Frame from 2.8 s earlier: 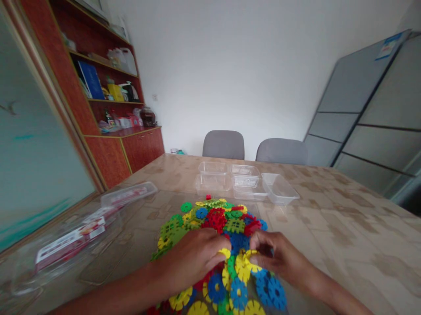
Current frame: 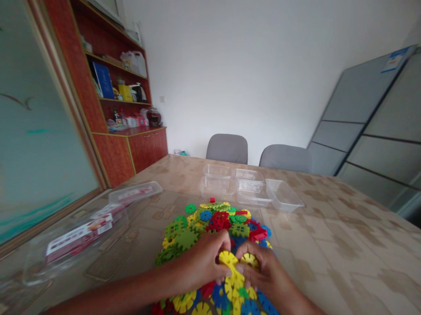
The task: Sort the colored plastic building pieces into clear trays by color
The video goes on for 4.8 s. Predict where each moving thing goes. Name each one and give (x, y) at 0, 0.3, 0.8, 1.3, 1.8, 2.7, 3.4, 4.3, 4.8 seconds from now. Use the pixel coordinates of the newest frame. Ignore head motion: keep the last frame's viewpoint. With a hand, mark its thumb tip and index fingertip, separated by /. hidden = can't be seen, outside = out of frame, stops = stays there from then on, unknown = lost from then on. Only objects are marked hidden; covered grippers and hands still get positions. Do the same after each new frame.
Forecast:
yellow snowflake disc: (249, 260) (249, 262) (260, 215) (253, 196) stops
yellow snowflake disc: (228, 261) (231, 260) (259, 206) (243, 194) stops
yellow snowflake disc: hidden hidden hidden hidden hidden (227, 262) (230, 275) (237, 281) (236, 279)
bunch of yellow snowflake discs: hidden hidden hidden hidden hidden hidden (252, 266) (262, 276) (260, 312)
left hand: (227, 272)/(226, 256) (226, 271)/(228, 258) (224, 248)/(231, 236) (223, 254)/(230, 250) (239, 311)/(240, 286) (226, 253)/(228, 262) (230, 267)/(230, 275) (231, 294)/(239, 274) (229, 290)/(241, 273)
right hand: (235, 264)/(239, 266) (235, 265)/(239, 267) (262, 207)/(265, 211) (257, 181)/(256, 182) (268, 290)/(260, 273) unknown

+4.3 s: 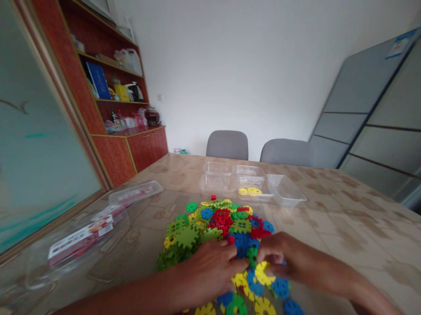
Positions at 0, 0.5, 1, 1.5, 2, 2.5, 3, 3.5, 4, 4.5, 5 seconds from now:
yellow snowflake disc: (239, 279) (239, 278) (236, 277) (236, 256) (234, 214) (247, 190) stops
bunch of yellow snowflake discs: (264, 273) (264, 309) (265, 304) (266, 299) (258, 219) (259, 187) (257, 192) stops
blue snowflake disc: hidden hidden hidden hidden hidden hidden (275, 257) (275, 257) (272, 248) (270, 239) (272, 253)
left hand: (234, 291)/(242, 271) (232, 287)/(244, 270) (236, 285)/(233, 281) (230, 257)/(235, 255) (236, 212)/(234, 211) (254, 177)/(252, 175) (235, 232)/(240, 234) (240, 269)/(242, 239) (240, 260)/(239, 249) (238, 248)/(240, 245) (242, 259)/(243, 254)
right hand: (270, 270)/(263, 274) outside outside/(255, 313) (275, 311)/(265, 302) (256, 214)/(260, 222) (258, 177)/(257, 179) (273, 239)/(277, 244) (270, 245)/(269, 244) unknown

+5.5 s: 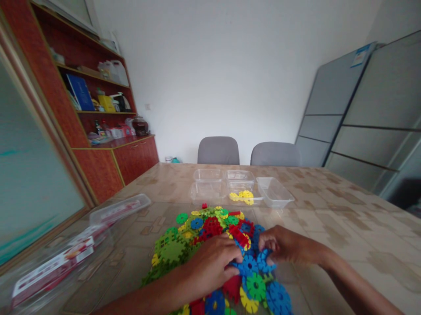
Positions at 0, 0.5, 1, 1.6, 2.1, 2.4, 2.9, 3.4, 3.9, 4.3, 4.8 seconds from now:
blue snowflake disc: (265, 261) (262, 254) (272, 214) (268, 193) stops
bunch of blue snowflake discs: (244, 264) (244, 264) (245, 262) (234, 260) (237, 264) (238, 264) (247, 248) (275, 188) (273, 191) (272, 193) (270, 196)
left hand: (237, 277)/(239, 268) (237, 272)/(246, 264) (237, 266)/(243, 265) (226, 261)/(233, 256) (228, 265)/(233, 264) (228, 262)/(232, 258) (223, 243)/(227, 244) (220, 238)/(223, 241) (217, 227)/(218, 230) (208, 215)/(211, 218) (207, 213)/(207, 217)
right hand: (270, 267)/(264, 258) (262, 252)/(260, 253) (273, 214)/(273, 217) (271, 206)/(270, 208) (248, 270)/(252, 261) (240, 257)/(243, 258) (247, 249)/(248, 247) (272, 189)/(276, 192) (269, 199)/(266, 198) (255, 199)/(255, 199) (250, 199)/(250, 200)

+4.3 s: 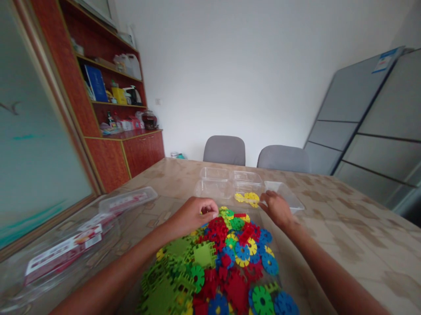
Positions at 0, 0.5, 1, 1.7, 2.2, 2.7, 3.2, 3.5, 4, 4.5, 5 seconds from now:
bunch of red building pieces: hidden (217, 230) (217, 230) (217, 230) (217, 230) (217, 233) (219, 238) (216, 232) (211, 241) (211, 242) (216, 232)
red square building pieces: hidden hidden hidden hidden (246, 260) (247, 236) (252, 249) (248, 258) (238, 286) (240, 266) (244, 239)
left hand: (215, 214)/(217, 218) (214, 212)/(214, 216) (200, 236)/(207, 226) (167, 279)/(194, 245) (188, 271)/(203, 246) (213, 237)/(221, 230) (211, 240)/(220, 234) (210, 227)/(215, 228) (207, 256)/(217, 240) (209, 257)/(215, 248) (223, 237)/(222, 226)
right hand: (261, 203)/(261, 203) (257, 202)/(257, 203) (244, 241)/(245, 246) (231, 256)/(223, 228) (255, 255)/(249, 249) (252, 243)/(249, 249) (259, 257)/(253, 249) (255, 268)/(245, 258) (243, 312)/(229, 281) (241, 282)/(231, 263) (237, 252)/(240, 253)

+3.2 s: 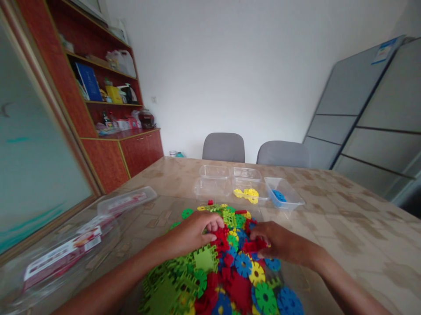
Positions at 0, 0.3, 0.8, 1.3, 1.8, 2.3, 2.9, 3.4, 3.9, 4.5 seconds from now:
bunch of red building pieces: (220, 235) (217, 230) (212, 239) (212, 240) (217, 230) (223, 240) (209, 180) (209, 192) stops
red square building pieces: (254, 245) (250, 254) (241, 283) (242, 262) (246, 236) (243, 230) (246, 225) (246, 226) (243, 253) (245, 263)
left hand: (212, 238)/(221, 231) (210, 225)/(215, 226) (208, 254)/(218, 238) (211, 255)/(216, 246) (224, 235)/(223, 223) (227, 255)/(232, 244) (208, 183)/(209, 178) (209, 185)/(209, 182) (205, 220)/(212, 217) (211, 239)/(221, 225)
right hand: (260, 253)/(254, 246) (257, 264)/(246, 254) (246, 308)/(231, 277) (244, 278)/(233, 259) (239, 250)/(242, 250) (230, 240)/(235, 238) (235, 235)/(239, 236) (238, 238)/(237, 235) (244, 266)/(238, 255) (238, 240)/(228, 243)

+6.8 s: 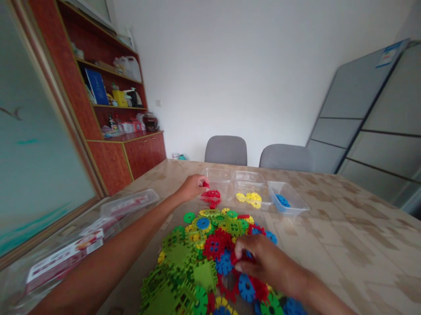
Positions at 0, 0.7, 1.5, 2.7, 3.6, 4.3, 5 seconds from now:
red square building pieces: (239, 259) (236, 194) (223, 193) stops
green square building piece: (178, 255) (178, 255) (183, 257) (191, 247) (203, 255) (203, 296) (204, 293)
green lattice building piece: hidden hidden (201, 277) (214, 267) (217, 254) (217, 263) (225, 251)
left hand: (212, 186)/(210, 185) (178, 238)/(187, 230) (176, 279)/(196, 245) (183, 262)/(200, 247) (201, 281)/(214, 239) outside/(211, 285) outside/(213, 281)
right hand: (239, 267)/(239, 266) (236, 188)/(237, 189) (210, 277)/(203, 277) (217, 259)/(213, 264) (225, 247)/(220, 244) (224, 278)/(212, 255) (235, 262)/(226, 244)

